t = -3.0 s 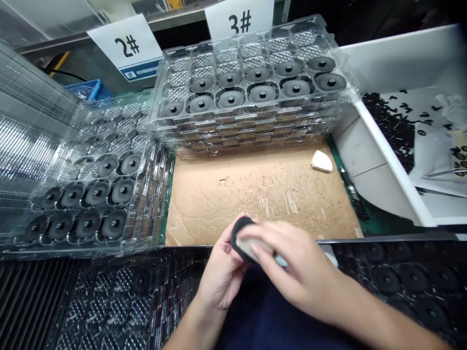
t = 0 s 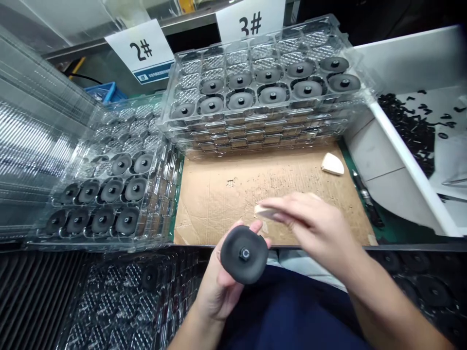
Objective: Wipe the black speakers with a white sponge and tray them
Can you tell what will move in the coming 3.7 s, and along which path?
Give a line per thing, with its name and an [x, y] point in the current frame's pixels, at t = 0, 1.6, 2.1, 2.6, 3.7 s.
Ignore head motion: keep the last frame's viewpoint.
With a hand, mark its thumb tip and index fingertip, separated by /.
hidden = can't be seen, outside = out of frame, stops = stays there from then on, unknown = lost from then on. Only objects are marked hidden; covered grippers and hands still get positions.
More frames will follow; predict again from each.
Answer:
black speaker: [244, 255] [254, 263] [255, 273] [255, 283] [214, 269]
white wedge sponge: [267, 212] [284, 251] [279, 256] [236, 265] [268, 222]
left hand: [234, 275]/[247, 224] [230, 279]/[253, 232] unknown
right hand: [276, 222]/[254, 218] [288, 245]/[274, 237] [276, 262]/[249, 259] [272, 258]/[242, 254] [275, 228]/[268, 217]

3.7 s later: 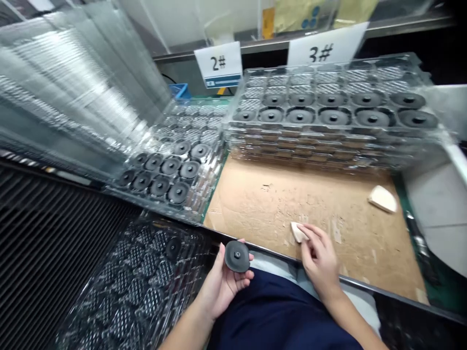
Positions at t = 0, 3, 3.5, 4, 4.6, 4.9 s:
black speaker: hidden hidden hidden [332, 277] [258, 221] [256, 218]

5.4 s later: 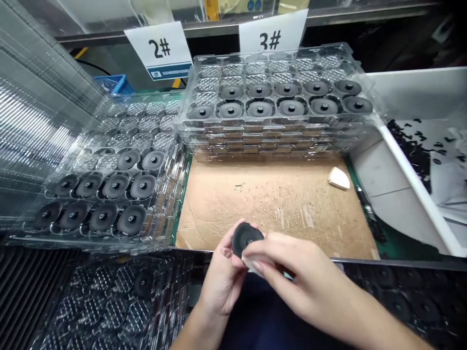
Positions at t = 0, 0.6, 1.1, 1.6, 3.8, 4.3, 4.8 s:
black speaker: [247, 242] [269, 253] [297, 264] [288, 273] [278, 281] [270, 269] [277, 278]
white wedge sponge: [252, 263] [293, 280] [322, 240] [307, 229] [281, 250] [296, 258] [286, 264]
left hand: [257, 251]/[250, 223] [282, 268]/[272, 226] [317, 280]/[300, 233] [295, 283]/[298, 243] [292, 301]/[289, 255] [277, 285]/[274, 240] [290, 286]/[287, 245]
right hand: [247, 251]/[232, 252] [285, 268]/[270, 274] [350, 260]/[321, 251] [322, 240]/[300, 230] [298, 260]/[266, 256] [289, 251]/[276, 243] [318, 279]/[281, 282]

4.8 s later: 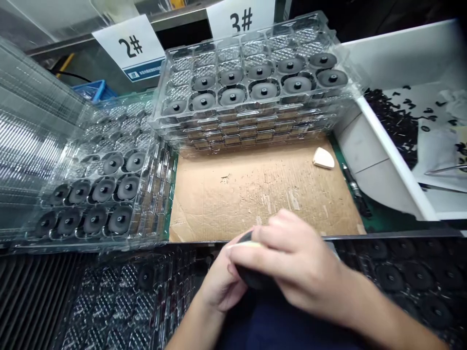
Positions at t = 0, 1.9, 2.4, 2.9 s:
white wedge sponge: [244, 247] [225, 293] [282, 238] [282, 237]
right hand: [268, 257]/[241, 264] [246, 303]/[219, 292] [278, 237]/[268, 231] [281, 235]/[270, 227]

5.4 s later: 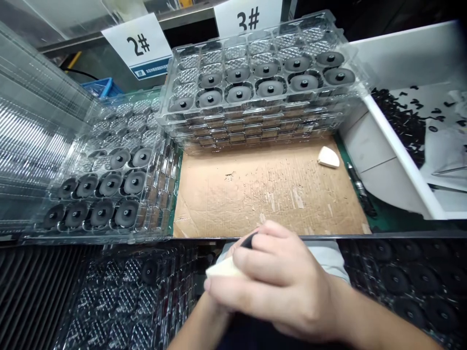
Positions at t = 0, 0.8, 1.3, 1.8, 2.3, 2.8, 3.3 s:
black speaker: [250, 243] [242, 237] [253, 248] [252, 258] [239, 248] [254, 239] [254, 263]
white wedge sponge: [224, 269] [238, 261] [274, 243] [270, 210] [268, 196] stops
left hand: [258, 250]/[257, 241] [243, 254]/[242, 217] [241, 277]/[251, 218] [256, 255]/[260, 230] [215, 243]/[251, 221] [266, 262]/[221, 212] [269, 291]/[243, 216]
right hand: [248, 268]/[225, 266] [246, 262]/[225, 254] [290, 252]/[266, 236] [255, 236]/[229, 242] [279, 210]/[269, 204] [284, 228]/[278, 221] [264, 272]/[256, 259]

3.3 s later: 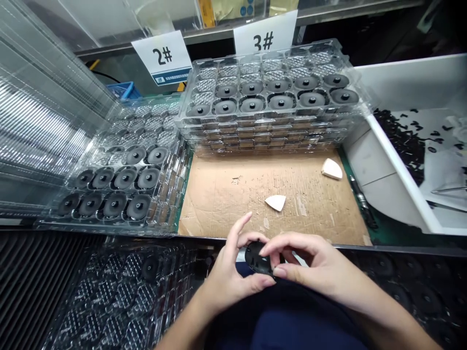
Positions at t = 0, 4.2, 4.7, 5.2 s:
black speaker: [260, 259] [201, 95] stops

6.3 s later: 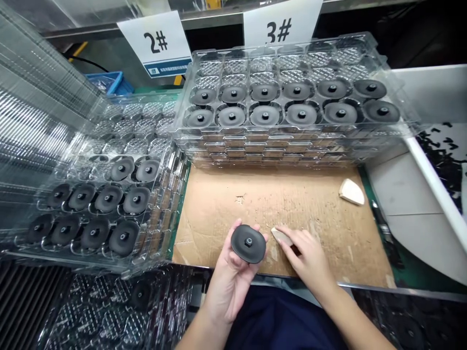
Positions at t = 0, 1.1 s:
black speaker: [248, 243] [285, 294]
white wedge sponge: [281, 236] [274, 326]
left hand: [234, 253]/[241, 225] outside/[282, 268]
right hand: [281, 242]/[275, 232] [311, 347]/[279, 325]

